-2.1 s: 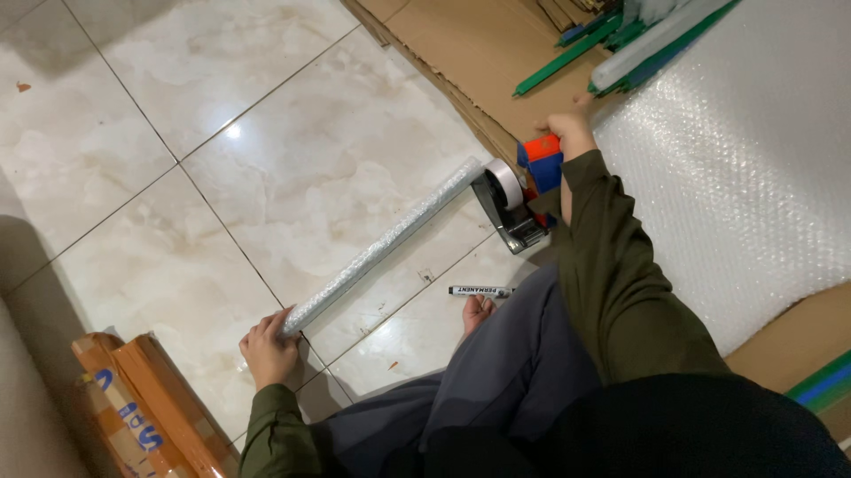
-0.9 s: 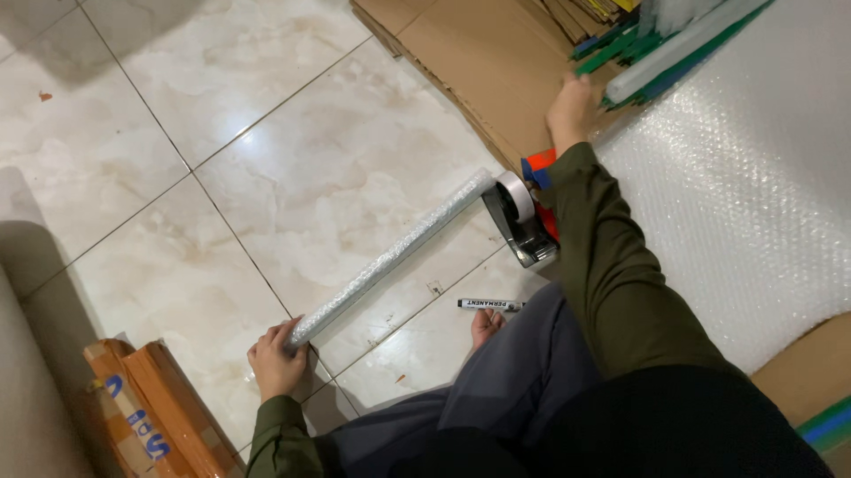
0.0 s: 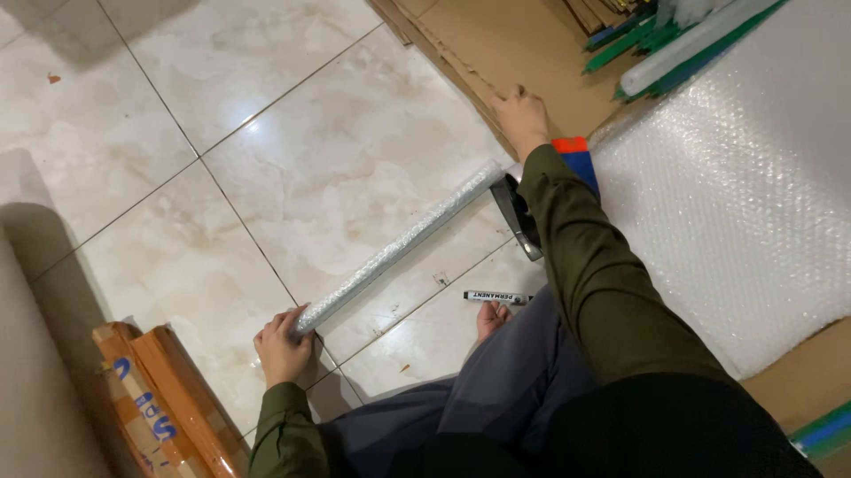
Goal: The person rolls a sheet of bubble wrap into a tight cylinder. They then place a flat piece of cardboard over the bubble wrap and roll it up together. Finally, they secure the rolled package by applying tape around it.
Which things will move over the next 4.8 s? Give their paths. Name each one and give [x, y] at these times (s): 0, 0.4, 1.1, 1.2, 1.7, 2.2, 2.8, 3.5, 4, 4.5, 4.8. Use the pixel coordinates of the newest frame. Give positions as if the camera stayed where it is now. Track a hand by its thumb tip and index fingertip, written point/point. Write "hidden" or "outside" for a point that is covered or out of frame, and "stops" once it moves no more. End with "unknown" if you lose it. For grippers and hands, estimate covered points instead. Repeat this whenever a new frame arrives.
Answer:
bubble wrap roll: [394, 251] [394, 251] [394, 251] [394, 251] [394, 251] [394, 251] [394, 251] [394, 251] [394, 251] [295, 429] [289, 476]
cardboard sheet with blue lettering: [512, 46] [514, 45] [468, 20] [466, 13] [485, 48] [487, 49] [445, 71] [273, 235] [299, 231] [312, 258] [310, 267]
orange and blue handheld tape dispenser: [574, 165] [574, 165] [574, 165] [574, 165] [567, 188] [578, 184] [650, 202] stops
left hand: [309, 335]/[307, 307] [309, 333]/[307, 306] [492, 85]/[509, 88] [503, 87]/[512, 97] [518, 126]/[496, 88] [516, 118]/[496, 78] [431, 137]/[404, 85] [272, 314]/[199, 350] [243, 336]/[216, 354] [284, 327]/[241, 332] [271, 334]/[270, 330]
right hand: [511, 108]/[500, 100] [513, 93]/[498, 85] [505, 109]/[504, 97] [502, 109]/[504, 102] [542, 217]/[594, 162] [570, 215]/[590, 159] [661, 199]/[656, 182] [463, 218]/[461, 181] [450, 207]/[439, 190] [404, 271]/[400, 261] [406, 318]/[386, 303]

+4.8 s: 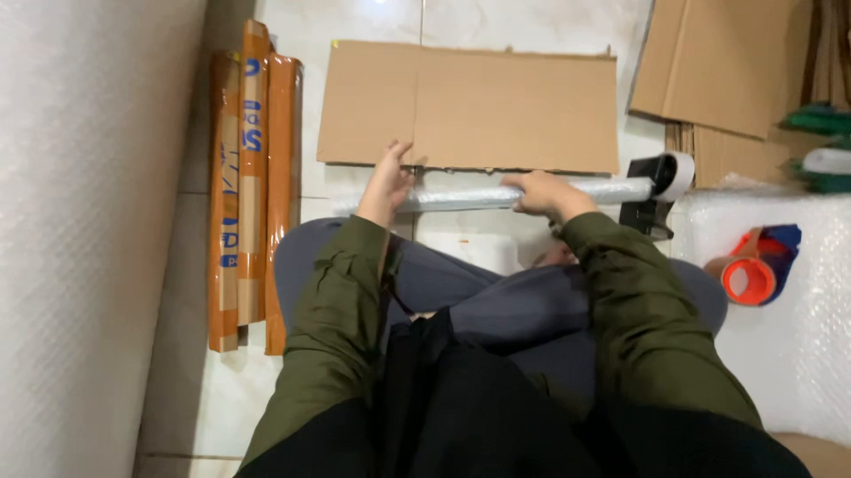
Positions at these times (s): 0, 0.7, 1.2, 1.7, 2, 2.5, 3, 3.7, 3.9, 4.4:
bubble wrap roll: [489, 198] [474, 152] [471, 157] [471, 155] [474, 155] [472, 155] [472, 156] [475, 130] [480, 122] [474, 135]
cardboard sheet with blue lettering: [468, 109] [465, 107] [465, 107] [465, 107] [465, 107] [465, 107] [466, 109] [469, 95] [475, 91] [471, 101]
left hand: [413, 132]/[394, 134] [418, 159]/[417, 141] [433, 174]/[440, 142] [447, 167]/[457, 159] [451, 166]/[458, 161] [446, 165]/[447, 165] [453, 167]/[458, 161] [389, 132]/[412, 110] [392, 115]/[406, 104] [392, 119]/[400, 115]
right hand: [512, 205]/[500, 184] [510, 165]/[499, 146] [506, 167]/[495, 147] [503, 164]/[491, 146] [499, 167]/[492, 142] [492, 178]/[486, 141] [490, 172]/[480, 142] [521, 127]/[492, 112] [507, 135]/[529, 103] [522, 130]/[521, 122]

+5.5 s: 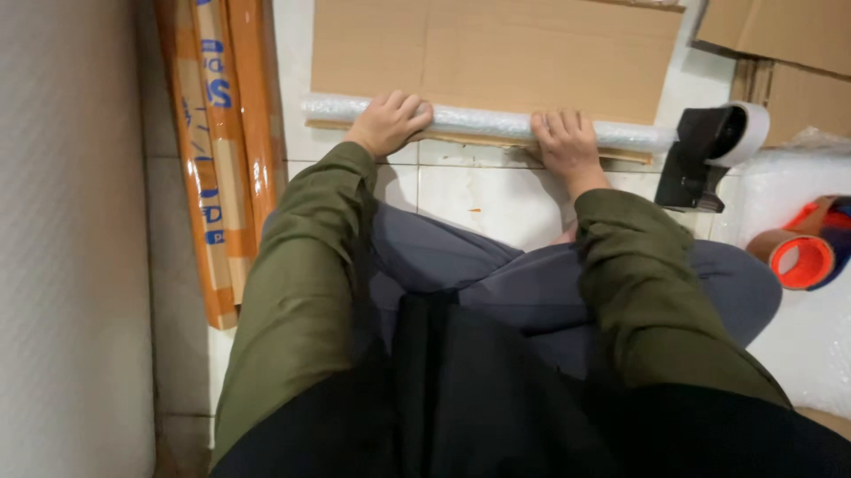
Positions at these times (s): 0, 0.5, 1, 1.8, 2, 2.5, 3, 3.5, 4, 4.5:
left hand: [432, 132]/[427, 111] [429, 140]/[421, 120] [431, 136]/[425, 111] [432, 145]/[425, 119] [431, 145]/[424, 119] [433, 137]/[420, 114] [438, 117]/[434, 85] [442, 91]/[446, 44] [457, 126]/[451, 100] [445, 115]/[445, 97]
right hand: [531, 130]/[536, 116] [519, 155]/[524, 134] [516, 154]/[529, 121] [519, 146]/[529, 127] [517, 154]/[543, 124] [522, 145]/[550, 131] [526, 133]/[547, 121] [529, 107]/[532, 57] [529, 106]/[544, 55] [511, 132]/[533, 107]

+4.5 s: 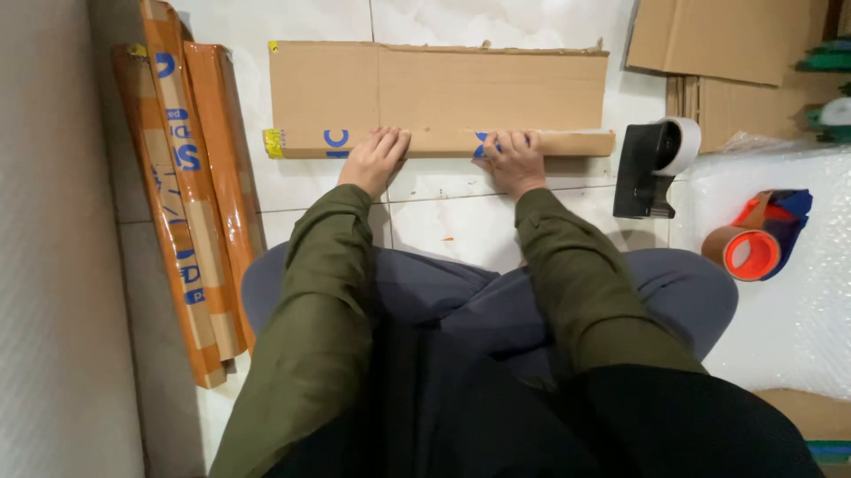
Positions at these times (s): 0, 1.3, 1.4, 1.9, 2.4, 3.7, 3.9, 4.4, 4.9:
cardboard sheet with blue lettering: [439, 106] [444, 127] stops
left hand: [408, 151]/[406, 134] [439, 174]/[441, 143] [436, 174]/[440, 145] [433, 176]/[437, 144] [434, 172]/[433, 144] [366, 175]/[350, 144] [366, 176]/[354, 142] [363, 168]/[350, 135] [420, 168]/[416, 132]
right hand: [473, 160]/[491, 135] [485, 166]/[493, 136] [503, 168]/[509, 138] [537, 161]/[555, 134] [540, 153]/[571, 126] [477, 161]/[501, 136] [480, 162]/[501, 134] [483, 153]/[503, 127] [481, 160]/[500, 128]

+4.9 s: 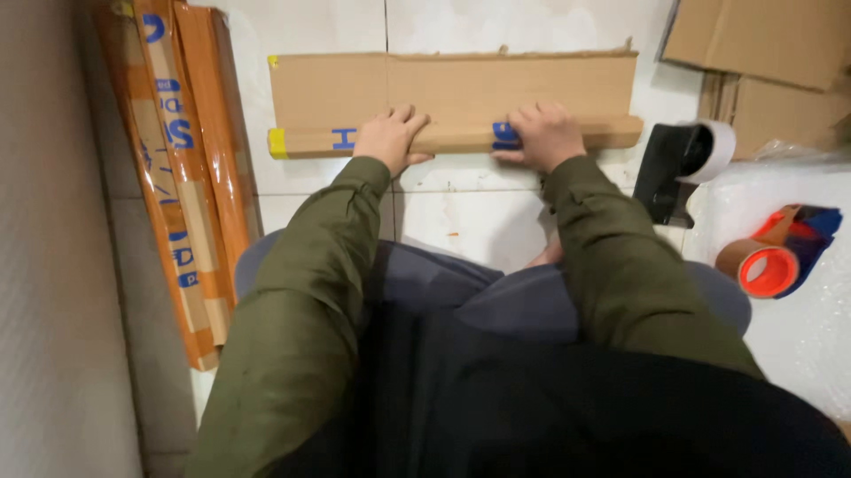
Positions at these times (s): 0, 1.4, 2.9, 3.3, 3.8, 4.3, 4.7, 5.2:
cardboard sheet with blue lettering: [453, 112] [454, 115] [444, 115] [451, 117] [453, 106] [453, 128] [453, 151] [450, 148]
left hand: [427, 160]/[425, 121] [430, 159]/[428, 122] [427, 162]/[430, 121] [432, 159]/[428, 120] [437, 146]/[426, 113] [431, 162]/[427, 131] [435, 181]/[426, 145] [439, 170]/[426, 141]
right hand: [492, 156]/[515, 123] [561, 153]/[587, 119] [493, 155]/[515, 119] [492, 152]/[510, 117] [483, 149]/[503, 109] [480, 163]/[505, 132] [484, 176]/[502, 151] [475, 171]/[496, 145]

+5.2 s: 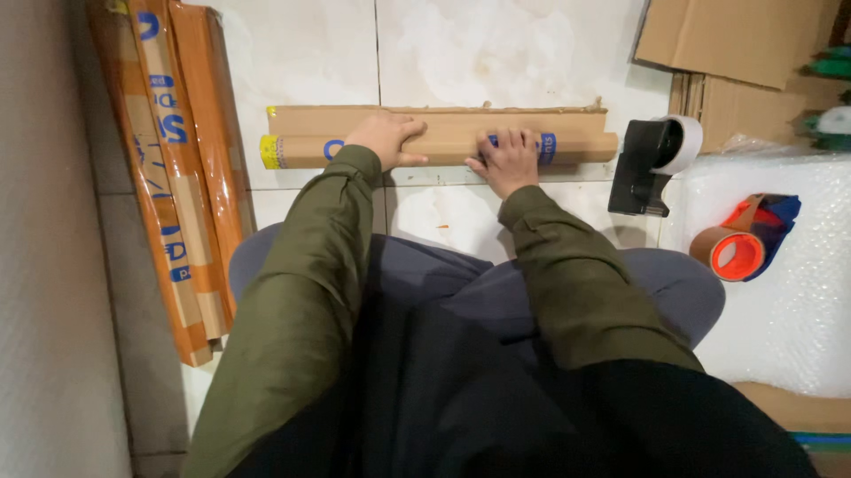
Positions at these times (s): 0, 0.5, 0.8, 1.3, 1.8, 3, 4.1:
cardboard sheet with blue lettering: [439, 141] [441, 127] [440, 126] [443, 125] [441, 117] [442, 130] [437, 134]
left hand: [429, 162]/[416, 135] [429, 118]/[417, 85] [434, 112]/[414, 110] [445, 145]/[423, 112] [443, 129]/[418, 104] [440, 160]/[431, 120] [378, 126]/[350, 113]
right hand: [464, 163]/[483, 138] [470, 113]/[482, 101] [472, 106]/[478, 99] [448, 131]/[476, 115] [455, 102]/[473, 102] [444, 155]/[454, 117] [435, 155]/[452, 120]

